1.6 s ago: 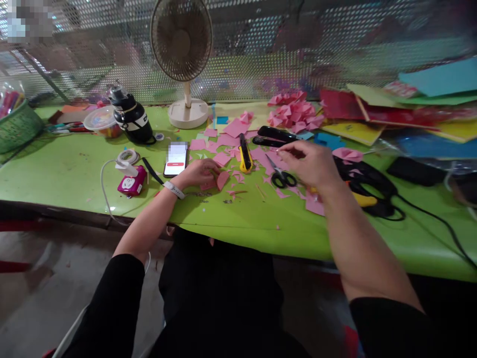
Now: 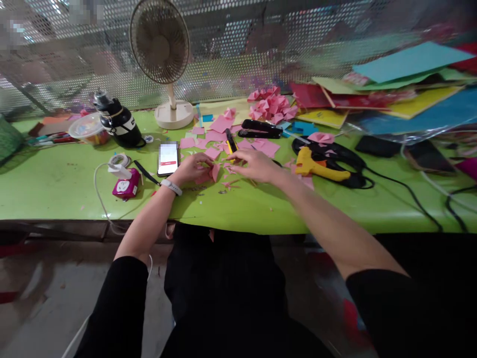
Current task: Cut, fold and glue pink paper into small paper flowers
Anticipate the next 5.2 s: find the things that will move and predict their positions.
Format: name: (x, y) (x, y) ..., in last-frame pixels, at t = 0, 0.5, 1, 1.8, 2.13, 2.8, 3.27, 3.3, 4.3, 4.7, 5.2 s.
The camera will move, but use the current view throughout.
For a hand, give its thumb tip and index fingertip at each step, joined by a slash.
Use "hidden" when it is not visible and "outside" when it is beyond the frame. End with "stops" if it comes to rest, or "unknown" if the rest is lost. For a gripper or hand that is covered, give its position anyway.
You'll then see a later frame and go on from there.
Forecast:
folded pink paper flower: (215, 172) (215, 167) (224, 145) (223, 147) (223, 147) (218, 150) stops
thin wooden stick: (231, 160) (219, 159) hidden hidden hidden hidden hidden hidden hidden hidden hidden
left hand: (210, 170)/(213, 168) (212, 164)/(215, 161) (215, 159)/(211, 152) (215, 159)/(212, 151) (214, 158)/(211, 152) (214, 157)/(210, 154) (214, 158)/(208, 156) (214, 158)/(208, 156) (217, 163)/(213, 159) (214, 159)/(208, 157) (218, 165)/(213, 158)
right hand: (231, 169)/(226, 163) (223, 163)/(220, 158) (234, 145)/(237, 139) (234, 147)/(235, 141) (234, 148)/(235, 142) (229, 152)/(231, 144) (229, 155)/(228, 145) (229, 155)/(228, 145) (227, 157)/(224, 155) (226, 161)/(227, 156) (223, 156)/(230, 157)

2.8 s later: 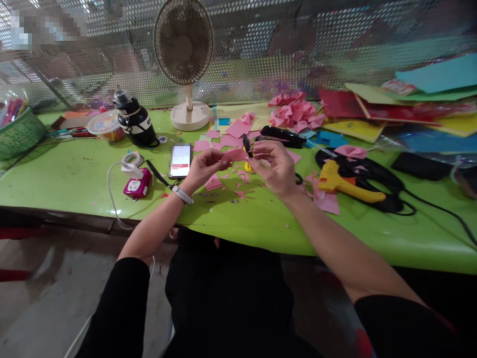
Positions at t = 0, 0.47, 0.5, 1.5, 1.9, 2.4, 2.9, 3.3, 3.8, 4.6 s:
left hand: (230, 164)/(226, 160) (229, 165)/(223, 161) (230, 165)/(223, 161) (232, 170)/(227, 165) (230, 166)/(223, 163) (234, 172)/(228, 164) (233, 169)/(225, 168) (232, 169)/(226, 166) (234, 168)/(227, 167) (235, 168)/(232, 168)
right hand: (247, 160)/(250, 151) (246, 162)/(246, 152) (246, 163)/(246, 152) (244, 165)/(241, 162) (242, 168)/(243, 163) (240, 164)/(247, 164) (241, 166)/(248, 165) (242, 164)/(247, 165) (239, 168)/(243, 166) (241, 168)/(242, 165)

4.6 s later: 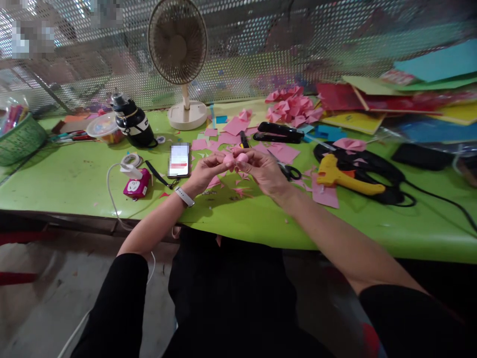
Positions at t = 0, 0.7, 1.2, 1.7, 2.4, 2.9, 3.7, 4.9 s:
folded pink paper flower: (235, 160) (234, 170) (239, 186) (238, 161) (230, 156) (228, 158) (229, 168) (229, 168)
left hand: (231, 165)/(229, 166) (234, 167)/(233, 170) (238, 177)/(234, 183) (230, 159)/(227, 165) (221, 152)/(220, 156) (230, 165)/(227, 165) (225, 159)/(220, 165) (217, 147)/(215, 154)
right hand: (237, 165)/(239, 162) (236, 172)/(239, 170) (238, 177)/(242, 176) (244, 152)/(235, 165) (238, 163)/(235, 165) (239, 165)/(231, 168) (244, 186)/(245, 187) (260, 162)/(260, 162)

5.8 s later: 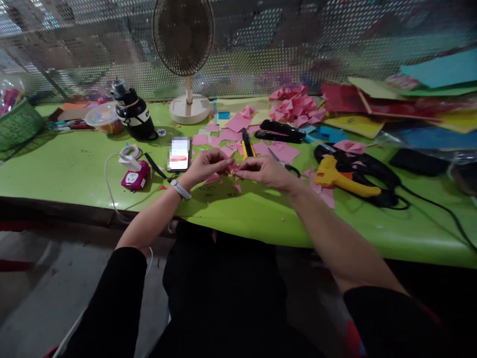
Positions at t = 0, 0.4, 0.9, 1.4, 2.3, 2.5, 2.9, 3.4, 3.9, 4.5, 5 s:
narrow pink paper strip: (233, 166) (236, 159) (236, 161) (236, 161) (242, 162) (244, 160) (244, 155) (232, 152) (236, 149) (234, 161) (236, 153)
left hand: (234, 161)/(230, 165) (236, 163)/(233, 163) (235, 161)/(228, 160) (237, 163)/(231, 163) (240, 169)/(241, 166) (238, 169)/(240, 166) (236, 164)/(236, 165) (228, 154)/(229, 155) (233, 161)/(234, 158) (234, 163)/(233, 161) (235, 162)/(231, 163)
right hand: (233, 176)/(234, 176) (231, 167)/(238, 169) (232, 166)/(236, 168) (230, 164)/(238, 169) (245, 155)/(250, 162) (251, 149)/(257, 155) (256, 146)/(255, 149) (240, 160)/(240, 162) (236, 162)/(239, 166) (234, 166)/(234, 167) (234, 167)/(231, 169)

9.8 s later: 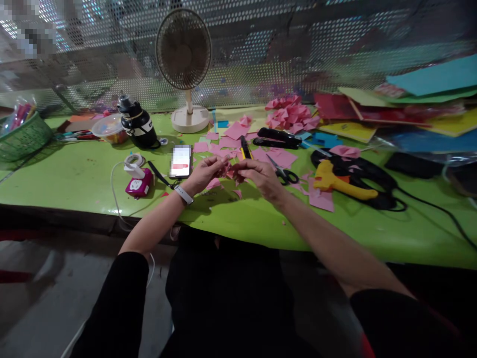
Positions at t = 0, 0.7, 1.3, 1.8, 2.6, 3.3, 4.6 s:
narrow pink paper strip: (229, 164) (228, 170) (239, 163) (237, 153) (238, 163) (237, 167) (236, 170)
left hand: (228, 158)/(222, 170) (230, 161)/(225, 171) (239, 169)/(238, 170) (230, 158)/(229, 162) (237, 165)/(238, 165) (236, 167)/(236, 166) (235, 170)/(235, 172)
right hand: (236, 172)/(230, 172) (227, 177)/(229, 173) (238, 160)/(242, 161) (243, 155)/(240, 153) (237, 167)/(237, 169) (233, 171)/(235, 171) (236, 178)/(235, 181)

